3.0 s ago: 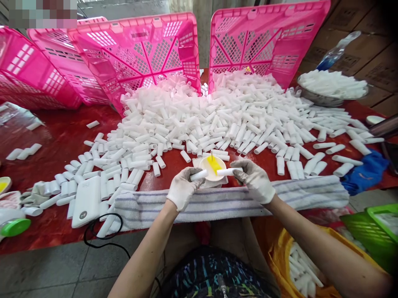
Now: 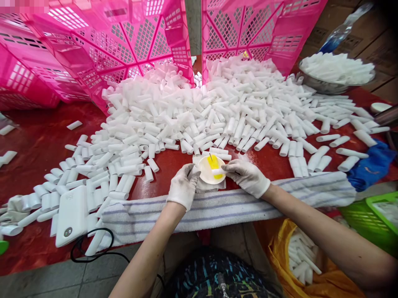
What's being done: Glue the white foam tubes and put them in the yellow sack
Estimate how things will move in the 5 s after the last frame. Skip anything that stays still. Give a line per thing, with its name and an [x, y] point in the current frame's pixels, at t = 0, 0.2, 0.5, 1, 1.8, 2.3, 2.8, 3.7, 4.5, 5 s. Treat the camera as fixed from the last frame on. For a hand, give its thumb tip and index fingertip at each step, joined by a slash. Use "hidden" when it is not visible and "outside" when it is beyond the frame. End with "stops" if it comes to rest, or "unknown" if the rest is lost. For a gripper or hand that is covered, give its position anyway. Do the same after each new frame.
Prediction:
white foam tube: [194, 171] [194, 173] [191, 176] [214, 192] hidden hidden hidden hidden hidden hidden
white foam tube: [220, 171] [220, 171] [231, 174] [233, 183] hidden hidden hidden hidden hidden hidden
white foam tube: [153, 165] [153, 165] [153, 165] [153, 165] [153, 165] [171, 171] [189, 169] [192, 172] [198, 180] [213, 197]
white foam tube: hidden hidden hidden hidden hidden [257, 148] [217, 162] [219, 170] [239, 174] [233, 193]
left hand: [198, 172]/[195, 166] [197, 173]/[194, 168] [195, 177]/[191, 171] [220, 195]/[215, 185] [145, 179]/[153, 169] [171, 173]/[171, 166] [190, 171]/[190, 165] [198, 174]/[196, 166] [209, 181]/[201, 175] [222, 188]/[220, 198]
right hand: [226, 172]/[222, 169] [226, 172]/[222, 167] [225, 180]/[227, 180] [234, 175]/[235, 177] unknown

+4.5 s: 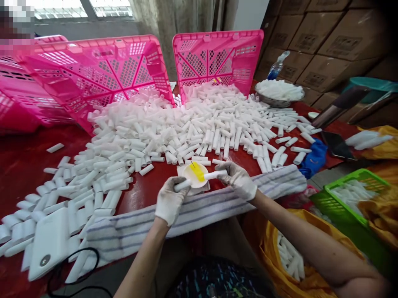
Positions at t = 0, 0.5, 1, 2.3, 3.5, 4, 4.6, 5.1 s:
white foam tube: [182, 185] [195, 198] [204, 200] [224, 216] hidden hidden hidden hidden
white foam tube: [215, 175] [211, 191] [215, 199] [237, 216] hidden hidden hidden hidden
thin glue stick: [192, 163] [192, 163] [192, 163] [192, 163] [194, 162] [209, 162] [213, 165] [216, 158]
left hand: [191, 184]/[185, 180] [201, 187]/[202, 198] [198, 189]/[204, 200] [226, 204]/[230, 216] [200, 189]/[189, 165] stops
right hand: [217, 175]/[218, 170] [215, 181]/[215, 183] [212, 186]/[217, 197] [240, 198]/[236, 210] [186, 165]/[187, 165] [209, 152]/[209, 158] [214, 160]/[215, 164] [217, 149]/[218, 155]

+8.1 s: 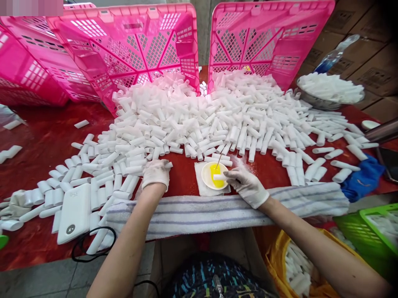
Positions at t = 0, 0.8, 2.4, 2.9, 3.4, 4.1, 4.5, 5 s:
white foam tube: [166, 165] [194, 176] hidden hidden hidden hidden hidden hidden
white foam tube: [221, 177] [232, 182] hidden hidden hidden hidden hidden hidden
white foam tube: hidden hidden hidden [190, 166] [192, 165] [196, 175] stops
white foam tube: hidden hidden hidden hidden [245, 170] [222, 174] [222, 178] [222, 179]
left hand: [169, 167]/[167, 163] [201, 179]/[198, 170] [185, 161]/[192, 155] [183, 175]/[192, 167] [190, 174]/[189, 169] [200, 177]/[198, 173] stops
right hand: [228, 180]/[224, 174] [232, 184]/[235, 184] unknown

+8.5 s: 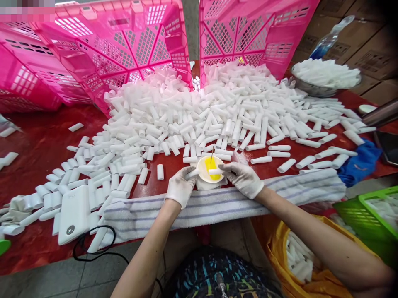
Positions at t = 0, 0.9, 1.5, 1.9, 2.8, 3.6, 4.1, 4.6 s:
white foam tube: [193, 173] [209, 185] [251, 213] hidden hidden hidden hidden hidden
white foam tube: [217, 171] [228, 181] [269, 215] hidden hidden hidden hidden hidden
white foam tube: [160, 172] [160, 172] [160, 172] [161, 168] [189, 172] [190, 171] [201, 178] [216, 194]
white foam tube: [261, 160] [261, 160] [261, 160] [271, 176] [217, 166] [218, 170] [228, 168] [232, 183]
left hand: [197, 176]/[195, 168] [220, 188]/[209, 180] [244, 198]/[247, 199] [169, 169]/[161, 162] [193, 170]/[192, 167] [195, 171]/[193, 167] [209, 181]/[205, 171] [217, 176]/[217, 189]
right hand: [224, 172]/[219, 168] [232, 170]/[229, 172] [273, 197]/[270, 206] [275, 175]/[275, 168] [221, 165]/[222, 166] [224, 173]/[219, 167] [239, 165]/[237, 162] [232, 166]/[240, 175]

